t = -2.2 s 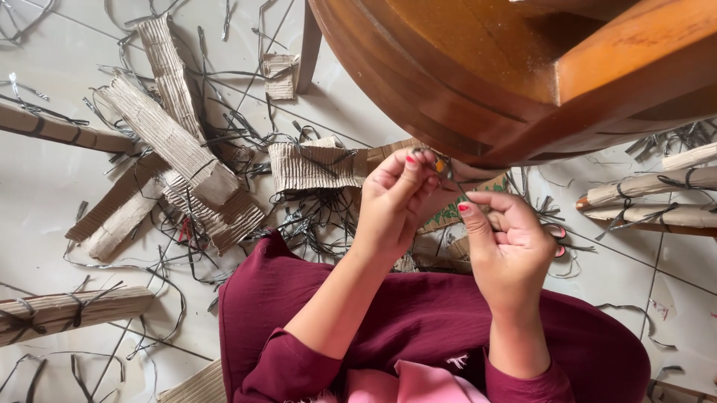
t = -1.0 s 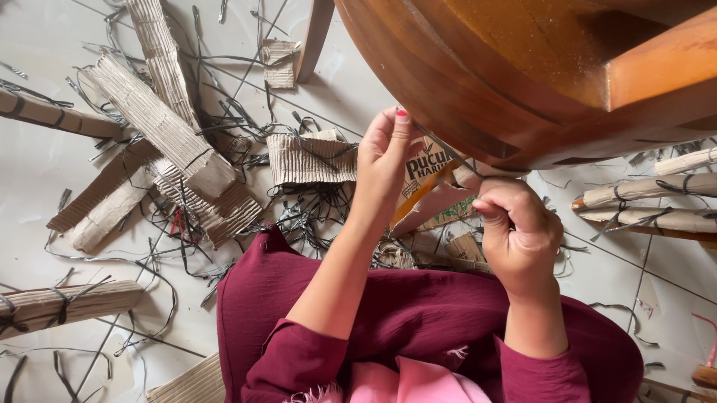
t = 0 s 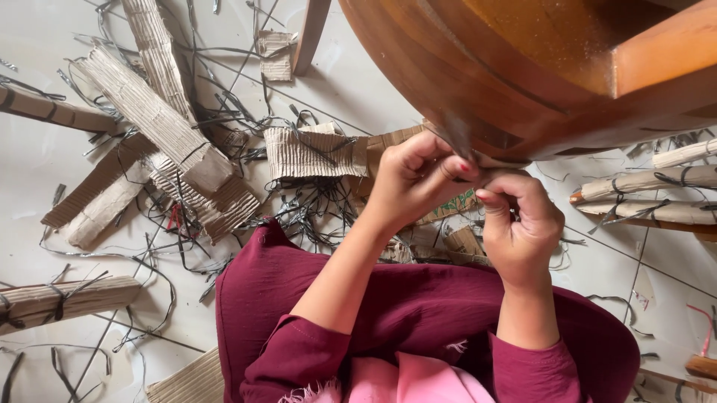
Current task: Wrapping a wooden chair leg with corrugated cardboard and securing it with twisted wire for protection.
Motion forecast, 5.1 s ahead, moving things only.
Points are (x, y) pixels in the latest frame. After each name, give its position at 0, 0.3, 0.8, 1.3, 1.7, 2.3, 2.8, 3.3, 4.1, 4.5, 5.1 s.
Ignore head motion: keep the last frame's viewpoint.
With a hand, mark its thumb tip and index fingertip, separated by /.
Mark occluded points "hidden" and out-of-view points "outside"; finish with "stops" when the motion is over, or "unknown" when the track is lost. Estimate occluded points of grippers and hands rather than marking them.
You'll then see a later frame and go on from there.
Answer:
grey plastic tie string: (472, 161) (498, 180) (486, 191) (491, 164) (480, 153) (485, 162) (486, 156) (486, 171) (480, 164) stops
grey plastic tie string: hidden hidden hidden hidden hidden hidden hidden hidden (388, 255) (356, 246) (344, 223)
left hand: (468, 160)/(464, 161) (480, 181)/(475, 167) (466, 189)/(475, 169) (477, 173)/(476, 151) (466, 175)/(459, 146) (468, 170)/(437, 126) (470, 176)/(434, 134) (454, 168)/(416, 149) (342, 198)/(331, 170) (316, 195)/(303, 171) (329, 202)/(318, 183)
right hand: (486, 186)/(490, 194) (494, 205)/(510, 205) (474, 184)/(521, 178) (482, 177)/(487, 173) (484, 166)/(484, 165) (487, 165)/(485, 170) (481, 167)/(479, 172) (492, 184)/(503, 188) (388, 265)/(388, 257) (347, 250)/(349, 249) (344, 246)/(343, 249)

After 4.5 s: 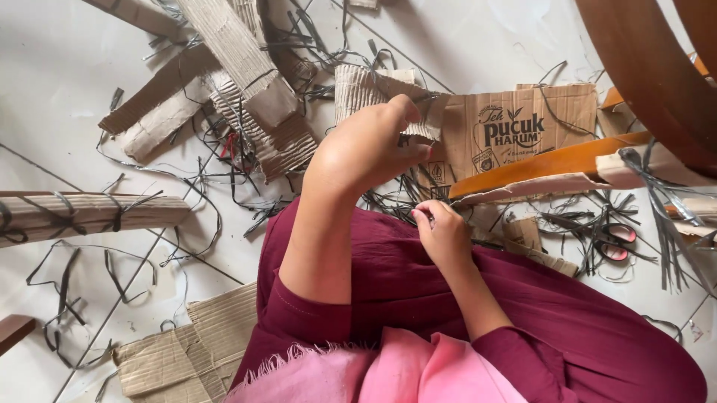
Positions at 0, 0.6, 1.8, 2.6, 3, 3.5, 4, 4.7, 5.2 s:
grey plastic tie string: (426, 213) (434, 189) (625, 235) (603, 178) (605, 176) (605, 169) (618, 191) (644, 193) (625, 206)
left hand: (422, 154)/(409, 121) (433, 164)/(421, 139) (522, 207)/(509, 139) (600, 186)/(617, 137) (594, 171)/(585, 157) (583, 157)/(577, 157) (615, 211)/(606, 210) (647, 192)/(645, 193) (634, 192)/(652, 189)
right hand: (415, 214)/(418, 214) (423, 213)/(420, 215) outside (630, 189)/(627, 178) (627, 190)/(627, 212) (600, 157)/(608, 195) (589, 167)/(588, 184) (629, 198)/(603, 219) (606, 217)/(587, 222)

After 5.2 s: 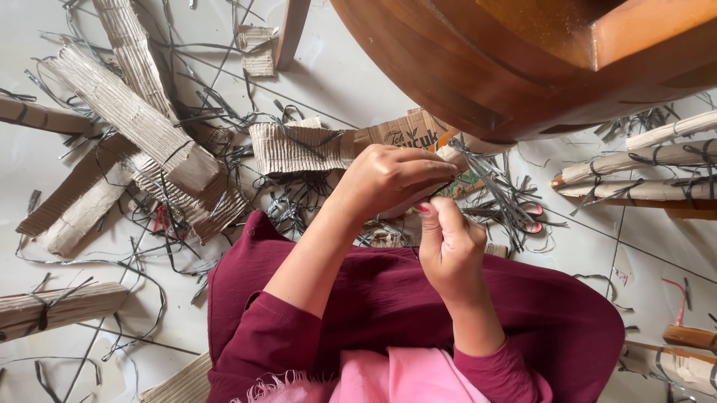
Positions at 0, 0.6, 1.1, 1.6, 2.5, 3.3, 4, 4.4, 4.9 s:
grey plastic tie string: (439, 190) (450, 194) (453, 193) (441, 185) (443, 182) (437, 172) (441, 197) (440, 181) (435, 173)
left hand: (444, 178)/(452, 173) (448, 179)/(458, 182) (446, 176)/(453, 179) (439, 174)/(433, 175) (429, 182)/(436, 189) (424, 147)/(420, 158) (435, 187)/(433, 177) (432, 177)/(432, 179) (429, 173)/(427, 180)
right hand: (424, 202)/(420, 210) (449, 188)/(478, 173) (451, 199)/(456, 209) (440, 190)/(441, 191) (457, 182)/(446, 184) (459, 214)/(447, 231) (437, 209)/(432, 225) (433, 196)/(451, 182) (429, 183)/(444, 180)

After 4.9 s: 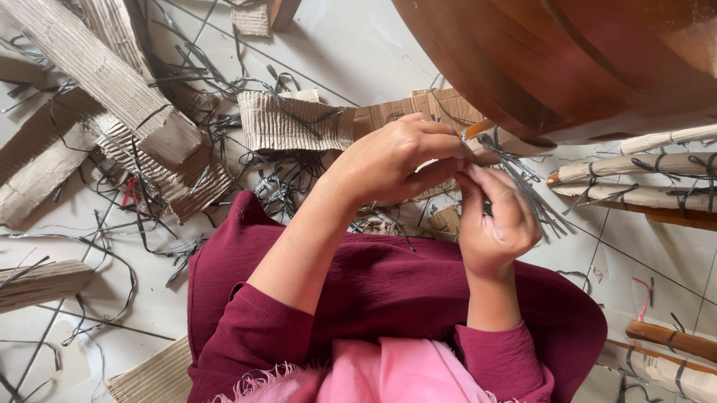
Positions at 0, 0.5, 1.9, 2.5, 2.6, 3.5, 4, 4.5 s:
left hand: (460, 160)/(456, 168) (460, 151)/(458, 145) (457, 165)/(434, 118) (438, 140)/(421, 100) (427, 124)/(411, 83) (364, 204)/(367, 187) (405, 304)/(392, 285) (413, 315)/(407, 301)
right hand: (454, 170)/(473, 168) (461, 166)/(462, 176) (466, 156)/(463, 168) (483, 180)/(488, 173) (484, 199)/(510, 174) (427, 289)/(406, 271) (408, 262)/(404, 262) (378, 244)/(379, 239)

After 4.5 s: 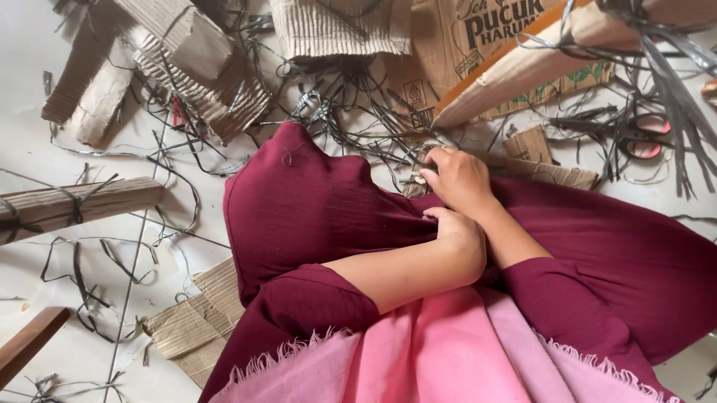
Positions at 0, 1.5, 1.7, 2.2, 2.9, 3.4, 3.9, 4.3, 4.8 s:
grey plastic tie string: hidden hidden (356, 130) (373, 116) (404, 108) (392, 134) (407, 122) (424, 109) (401, 129)
tangled bunch of grey strings: (353, 112) (353, 112) (322, 139) (340, 130) (383, 124) (370, 106) (338, 49) (353, 59) (345, 71)
left hand: (462, 251)/(457, 236) (320, 63)/(319, 31) (311, 60)/(313, 30) (315, 55)/(316, 15) (373, 143)/(383, 117) (358, 68)/(356, 80) (294, 20)/(307, 23) (304, 77)/(308, 49) (412, 97)/(417, 96)
right hand: (429, 172)/(431, 167) (373, 148)/(369, 140) (345, 127)/(343, 111) (370, 119)/(365, 111) (420, 104)/(425, 98) (397, 134)/(400, 105) (420, 132)/(415, 127) (440, 121)/(426, 117) (405, 152)/(396, 121)

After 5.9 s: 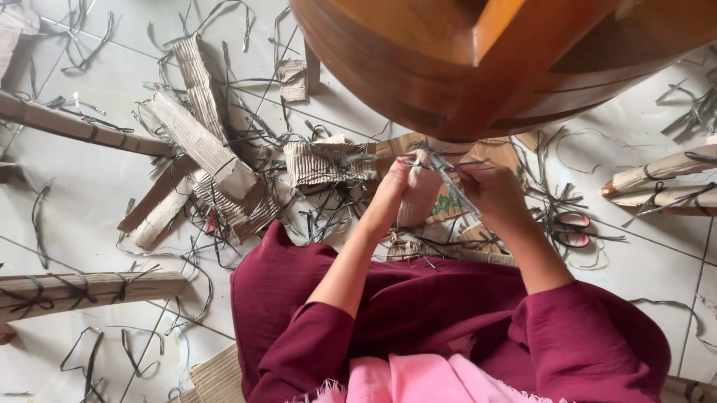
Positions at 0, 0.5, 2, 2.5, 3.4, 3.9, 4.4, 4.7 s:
grey plastic tie string: (431, 168) (412, 186) (415, 181) (408, 181) (409, 173) (423, 179) (413, 193) (412, 192)
left hand: (411, 161)/(424, 148) (387, 172)/(392, 173) (408, 175)/(408, 174) (402, 159)/(403, 144) (387, 142)/(397, 152) (397, 149)/(403, 162) (408, 184)/(401, 173) (407, 189)/(406, 187)
right hand: (457, 176)/(457, 172) (453, 177)/(448, 174) (421, 189)/(422, 189) (414, 189)/(413, 190) (425, 192)/(425, 186) (448, 198)/(447, 198) (420, 205)/(423, 210) (418, 199)/(421, 203)

